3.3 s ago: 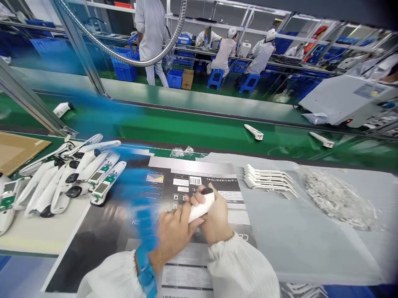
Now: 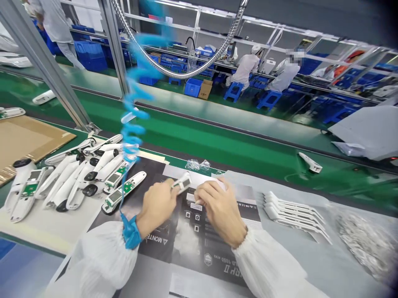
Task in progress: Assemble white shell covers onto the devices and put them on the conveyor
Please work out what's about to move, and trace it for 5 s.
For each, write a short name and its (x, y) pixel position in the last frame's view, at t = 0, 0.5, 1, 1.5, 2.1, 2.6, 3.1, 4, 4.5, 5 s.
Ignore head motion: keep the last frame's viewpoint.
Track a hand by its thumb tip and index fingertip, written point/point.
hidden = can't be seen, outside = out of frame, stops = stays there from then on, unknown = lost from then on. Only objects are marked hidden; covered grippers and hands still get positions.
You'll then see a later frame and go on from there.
white thermometer body: (179, 185) (168, 190) (185, 204) (216, 211) (203, 209) (215, 223) (220, 235) (164, 129) (135, 118) (135, 118)
white thermometer body: (310, 162) (310, 162) (310, 162) (310, 162) (310, 162) (310, 162) (310, 162) (310, 162) (310, 162) (210, 151)
white shell cover: hidden hidden (297, 223) (229, 243) (208, 219) (207, 224) (210, 234) hidden hidden hidden
left hand: (177, 187)/(175, 194) (168, 194)/(160, 208) (183, 201)/(176, 215) (225, 224)/(208, 216) (192, 213)/(195, 200) (203, 226)/(204, 213) (204, 240)/(196, 228) (169, 136)/(166, 131) (158, 161)/(155, 164) (179, 186)/(181, 179)
right hand: (203, 189)/(200, 196) (236, 169)/(232, 171) (302, 228)/(301, 227) (235, 241)/(226, 232) (223, 227)/(219, 209) (223, 222)/(218, 204) (230, 200)/(215, 213) (231, 220)/(220, 215) (251, 160)/(250, 159) (219, 161)/(217, 153)

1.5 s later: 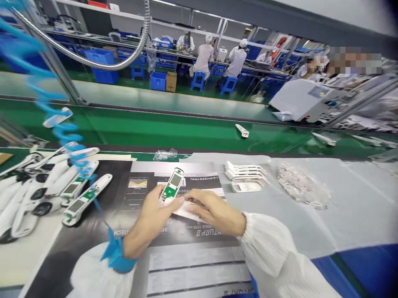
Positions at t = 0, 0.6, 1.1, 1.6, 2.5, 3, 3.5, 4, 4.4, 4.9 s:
white thermometer body: (172, 188) (156, 189) (164, 196) (169, 204) (117, 126) (66, 119) stops
white thermometer body: (242, 130) (242, 130) (242, 130) (242, 130) (242, 130) (242, 130) (168, 139) (145, 190) (99, 178) (127, 184)
white shell cover: (188, 210) (171, 198) (169, 202) (176, 210) hidden hidden hidden hidden hidden hidden
left hand: (183, 197)/(172, 195) (155, 197)/(158, 186) (166, 205)/(168, 194) (172, 216)/(167, 210) (128, 133)/(125, 129) (118, 160)/(117, 163) (140, 177)/(143, 171) (154, 192)/(155, 195) (125, 180)/(128, 188) (140, 188)/(141, 197)
right hand: (191, 207)/(185, 203) (182, 199)/(180, 187) (180, 195)/(178, 182) (188, 177)/(176, 190) (189, 192)/(185, 192) (209, 140)/(209, 139) (180, 147)/(178, 140) (165, 182)/(164, 183) (165, 154)/(165, 156) (230, 176)/(227, 177)

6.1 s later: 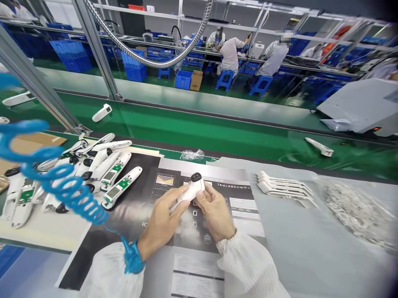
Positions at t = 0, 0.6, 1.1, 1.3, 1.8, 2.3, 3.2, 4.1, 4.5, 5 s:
white thermometer body: (189, 191) (176, 194) (149, 146) (145, 120) (121, 118) stops
white thermometer body: (122, 187) (122, 187) (122, 187) (122, 187) (121, 189) (165, 190) (162, 181) (172, 194) (209, 188) (227, 207)
white shell cover: (193, 198) (184, 199) hidden hidden hidden hidden hidden hidden hidden hidden
white shell cover: hidden hidden hidden hidden hidden hidden hidden (302, 200) (259, 210) (222, 211)
left hand: (188, 200)/(191, 186) (188, 200)/(184, 183) (164, 153)/(162, 149) (155, 129)/(152, 125) (145, 181)/(142, 172) (162, 198)/(169, 191) (159, 187)/(162, 192) (176, 197)/(174, 198) (202, 193)/(200, 189) (215, 213)/(217, 203)
right hand: (197, 191)/(195, 178) (194, 185)/(185, 186) (200, 183)/(196, 180) (204, 198)/(201, 194) (186, 200)/(186, 198) (193, 194)/(191, 195) (191, 176)/(188, 182) (314, 205)/(316, 209) (283, 206)/(285, 203) (233, 211)/(225, 203)

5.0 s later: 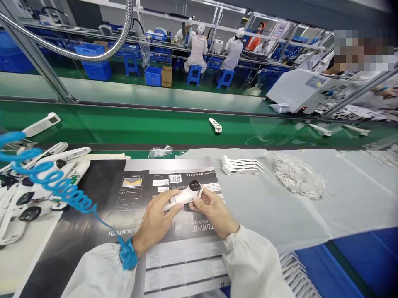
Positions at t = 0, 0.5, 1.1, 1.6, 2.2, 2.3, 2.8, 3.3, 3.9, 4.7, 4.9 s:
white thermometer body: (185, 195) (187, 205) (163, 196) (118, 132) (107, 131) (105, 131) (95, 130) stops
white thermometer body: (215, 125) (215, 125) (215, 125) (215, 125) (182, 120) (171, 124) (183, 191) (131, 174) (115, 178) (120, 180) (128, 185)
white shell cover: (186, 200) (188, 210) (168, 201) hidden hidden hidden hidden hidden hidden hidden hidden
left hand: (181, 204)/(182, 193) (185, 219)/(177, 211) (165, 200)/(168, 188) (117, 140)/(119, 133) unknown
right hand: (193, 198)/(189, 192) (198, 183)/(192, 191) (182, 182)/(172, 187) (196, 162)/(196, 163) (176, 127)/(181, 126) (169, 134)/(170, 130) (185, 185)/(182, 183) (168, 175)/(168, 181) (161, 179)/(156, 188) (235, 163)/(234, 166) (238, 174)/(238, 176)

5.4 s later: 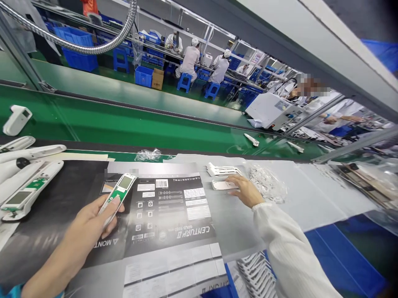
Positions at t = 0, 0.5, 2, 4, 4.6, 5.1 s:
white thermometer body: (116, 197) (134, 193) (137, 203) outside stops
white thermometer body: (32, 189) (32, 189) (32, 189) (116, 208) (123, 211) (109, 199)
white shell cover: (225, 185) (200, 187) (147, 205) hidden hidden hidden
left hand: (123, 196)/(121, 212) (147, 200)/(143, 200) (141, 211)/(141, 200) (106, 260)/(125, 236) (111, 213)/(124, 208) (96, 203)/(107, 201)
right hand: (227, 188)/(223, 181) (204, 191)/(205, 200) (161, 181)/(148, 190) (126, 204)/(133, 193) (132, 196)/(132, 202) (129, 164)/(129, 167)

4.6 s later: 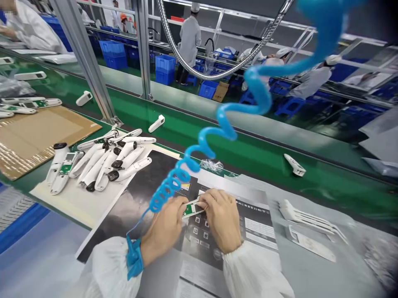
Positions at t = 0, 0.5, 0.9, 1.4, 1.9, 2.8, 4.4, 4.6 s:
white thermometer body: (192, 209) (180, 190) (178, 185) (179, 188) (208, 205) (234, 208) (172, 121) (172, 119)
white shell cover: (312, 244) (312, 244) (312, 244) (318, 239) (323, 234) (217, 209) hidden hidden
left hand: (183, 205)/(191, 206) (171, 191)/(177, 193) (171, 189)/(175, 190) (175, 191)/(169, 189) (198, 199)/(192, 199) (215, 211)/(214, 199) (178, 135)/(174, 134) (174, 151)/(173, 154)
right hand: (200, 198)/(198, 203) (204, 169)/(203, 172) (193, 184)/(192, 191) (257, 179)/(253, 180) (315, 236)/(314, 232) (229, 202)/(226, 188) unknown

